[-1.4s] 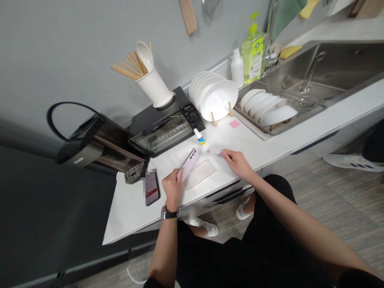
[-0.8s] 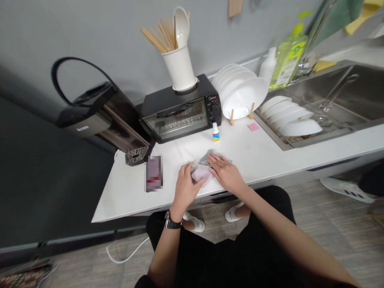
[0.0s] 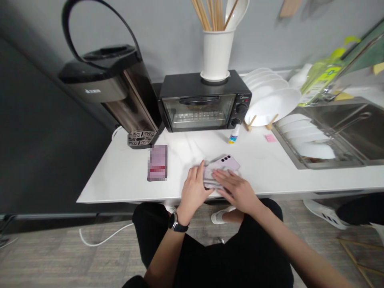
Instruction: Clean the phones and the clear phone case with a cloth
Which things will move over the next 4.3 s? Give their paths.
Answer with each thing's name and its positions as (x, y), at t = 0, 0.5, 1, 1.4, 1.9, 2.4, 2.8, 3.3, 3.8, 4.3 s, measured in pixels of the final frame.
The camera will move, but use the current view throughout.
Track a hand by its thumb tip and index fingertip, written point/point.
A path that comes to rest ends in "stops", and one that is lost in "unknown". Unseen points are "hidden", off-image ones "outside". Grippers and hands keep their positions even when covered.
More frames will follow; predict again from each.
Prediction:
thin white cleaning cloth: (214, 172) (226, 167) (234, 165) (223, 169) (234, 163) (233, 163) (231, 165) (233, 163) (211, 171) (223, 165)
left hand: (213, 186)/(207, 162) (215, 184)/(209, 162) (219, 183)/(214, 160) (217, 184)/(214, 162) (218, 182)/(212, 160) (220, 183)/(216, 161) (220, 184)/(214, 163) (221, 180)/(218, 165) (216, 177)/(221, 175) (211, 178)/(214, 175)
right hand: (222, 191)/(215, 176) (228, 184)/(224, 168) (235, 182)/(233, 165) (230, 188)/(227, 169) (233, 178)/(234, 160) (231, 180)/(233, 160) (234, 180)/(236, 161) (242, 178)/(245, 160) (220, 186)/(219, 165) (220, 177)/(223, 158)

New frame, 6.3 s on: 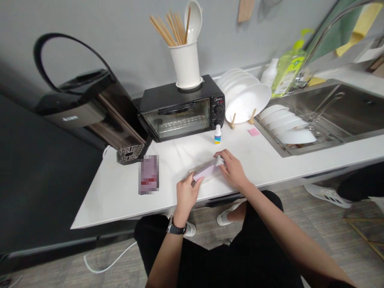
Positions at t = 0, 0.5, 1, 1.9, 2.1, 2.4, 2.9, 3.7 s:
thin white cleaning cloth: (220, 162) (214, 165) (213, 164) (214, 168) (189, 179) (209, 169) (202, 173) (209, 168)
left hand: (200, 181)/(200, 175) (198, 183)/(199, 177) (198, 183)/(200, 177) (199, 183)/(202, 177) (196, 185)/(199, 184) (199, 183)/(201, 178) stops
right hand: (218, 166)/(214, 157) (210, 172)/(209, 163) (212, 171)/(210, 162) (217, 167)/(215, 164) (198, 184)/(195, 175) (211, 167)/(211, 167) (207, 170)/(205, 169) (211, 169)/(207, 160)

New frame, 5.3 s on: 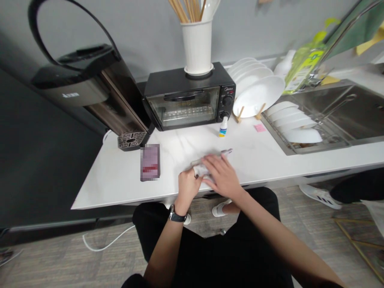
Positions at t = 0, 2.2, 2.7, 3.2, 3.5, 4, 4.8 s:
thin white cleaning cloth: (205, 168) (201, 168) (222, 156) (223, 156) (197, 171) (200, 166) (200, 172)
right hand: (206, 181)/(205, 162) (206, 180)/(206, 160) (215, 173)/(215, 155) (215, 168)/(215, 152) (206, 181)/(202, 163) (207, 178)/(204, 160) (205, 180)/(199, 165)

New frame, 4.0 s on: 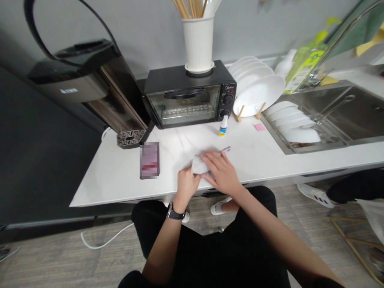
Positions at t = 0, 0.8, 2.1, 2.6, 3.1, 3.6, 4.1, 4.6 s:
thin white cleaning cloth: (200, 164) (201, 169) (197, 159) (193, 157) (196, 164) (203, 152) (210, 146) (217, 143)
left hand: (202, 172)/(203, 169) (201, 174)/(205, 167) (209, 165)/(209, 164) (207, 165)/(209, 165) unknown
right hand: (207, 176)/(204, 158) (206, 178)/(199, 163) (209, 157)/(203, 153) (205, 155)/(201, 153) (203, 158)/(200, 155) (208, 152)/(206, 149) (209, 152)/(212, 150) (220, 148)/(217, 137)

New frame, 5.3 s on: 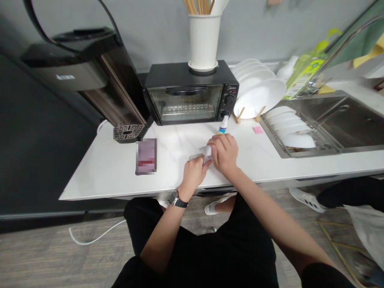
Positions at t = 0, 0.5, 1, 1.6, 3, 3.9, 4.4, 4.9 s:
lilac smartphone: (207, 158) (207, 159) hidden hidden hidden (216, 155) (213, 156) (212, 155)
thin white cleaning cloth: (207, 151) (206, 151) (233, 139) (197, 156) (196, 159) (228, 149) (224, 149) (209, 155)
right hand: (212, 149)/(207, 142) (211, 155)/(208, 141) (210, 158)/(204, 151) (210, 155)/(211, 154) (203, 160)/(201, 157) (222, 156)/(222, 147) (219, 159)/(217, 146) (222, 157)/(216, 153)

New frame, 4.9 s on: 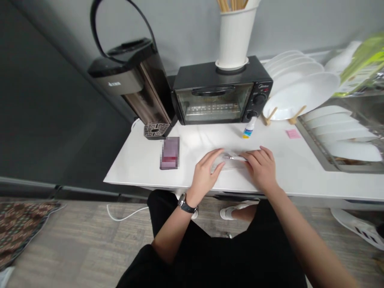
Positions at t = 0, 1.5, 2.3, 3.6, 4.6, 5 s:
lilac smartphone: (235, 158) (229, 157) (229, 157) (226, 164) (221, 163) (220, 165)
thin white cleaning cloth: (231, 157) (225, 158) (221, 162) (224, 161) (229, 159) (228, 160)
left hand: (224, 163)/(227, 151) (154, 161)/(155, 151) (217, 174)/(212, 152) (218, 178)/(214, 156) (216, 176)/(208, 150) (218, 176)/(210, 149)
right hand: (246, 161)/(240, 156) (232, 171)/(226, 162) (231, 171)/(221, 158) (223, 174)/(222, 156) (225, 174)/(226, 155) (229, 173)/(227, 155)

